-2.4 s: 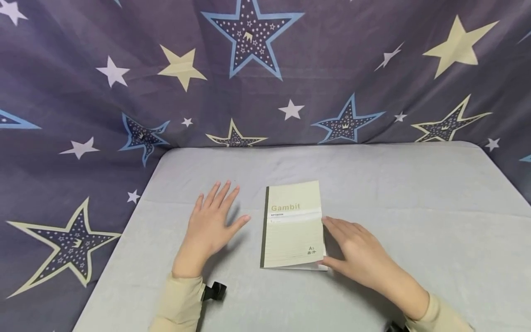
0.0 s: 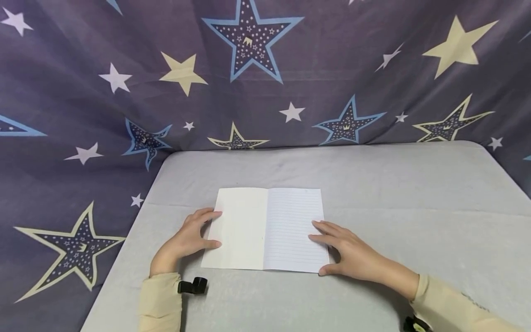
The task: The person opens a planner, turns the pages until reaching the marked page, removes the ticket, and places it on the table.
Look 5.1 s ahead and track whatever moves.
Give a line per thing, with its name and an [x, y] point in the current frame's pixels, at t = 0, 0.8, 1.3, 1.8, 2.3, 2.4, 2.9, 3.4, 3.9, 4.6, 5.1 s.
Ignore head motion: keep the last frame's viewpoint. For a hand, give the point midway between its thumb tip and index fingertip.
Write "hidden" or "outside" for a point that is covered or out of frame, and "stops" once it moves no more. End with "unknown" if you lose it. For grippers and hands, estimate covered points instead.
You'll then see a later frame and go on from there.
left hand: [217, 227] [217, 227] [215, 228] [212, 229] [202, 216] [207, 215] [217, 223] [216, 223] [215, 223] [210, 227] [203, 218]
right hand: [308, 253] [305, 244] [297, 215] [255, 227] [251, 249] [252, 251] [292, 247] [309, 251] [305, 235] [255, 242] [249, 261]

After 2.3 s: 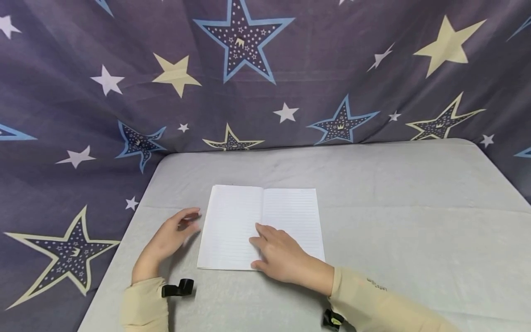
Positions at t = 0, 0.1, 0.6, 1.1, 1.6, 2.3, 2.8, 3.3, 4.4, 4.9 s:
left hand: [197, 218] [203, 216] [212, 225] [211, 224] [211, 224] [206, 229] [198, 219] [210, 227] [209, 227] unknown
right hand: [247, 250] [247, 251] [287, 247] [304, 251] [300, 234] [250, 243] [245, 262] [266, 255] [302, 251] [296, 228]

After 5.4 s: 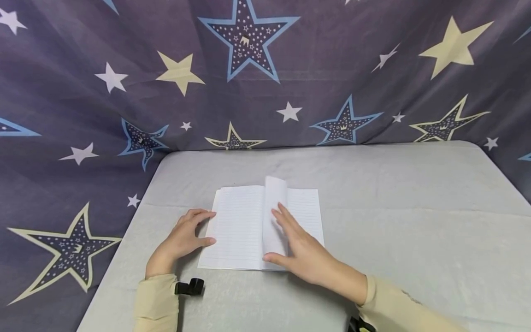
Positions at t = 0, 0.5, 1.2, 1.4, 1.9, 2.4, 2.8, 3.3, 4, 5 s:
right hand: [263, 231] [236, 240] [243, 247] [270, 243] [302, 252] [298, 241] [284, 222] [246, 248] [249, 261] [304, 253]

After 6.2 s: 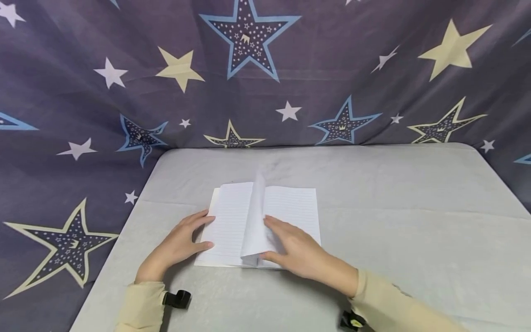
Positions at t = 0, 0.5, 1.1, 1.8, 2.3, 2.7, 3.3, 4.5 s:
left hand: [208, 229] [198, 231] [209, 234] [209, 234] unknown
right hand: [257, 235] [239, 255] [240, 259] [301, 249] [301, 252] [299, 244] [272, 226] [244, 259]

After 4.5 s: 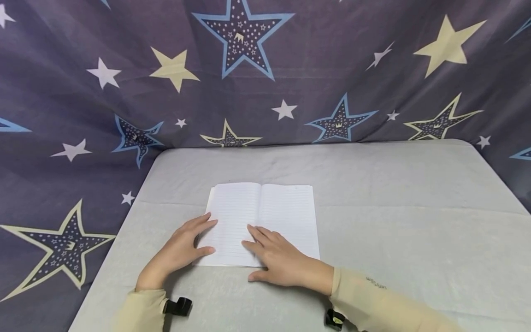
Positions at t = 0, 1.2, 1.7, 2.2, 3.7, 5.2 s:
right hand: [241, 258] [299, 246] [291, 231] [286, 227] [266, 229] [280, 247]

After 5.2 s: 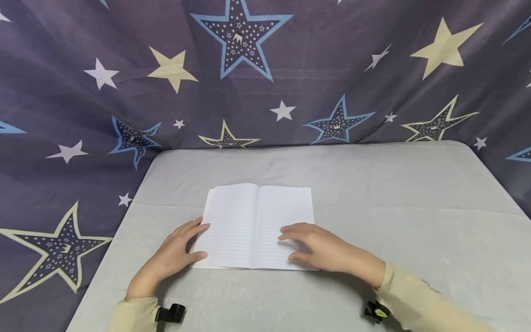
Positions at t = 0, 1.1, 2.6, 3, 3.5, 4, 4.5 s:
left hand: [203, 238] [204, 238] [191, 232] [206, 237] stops
right hand: [279, 248] [293, 238] [244, 259] [252, 257] [293, 248] [299, 251] [291, 234]

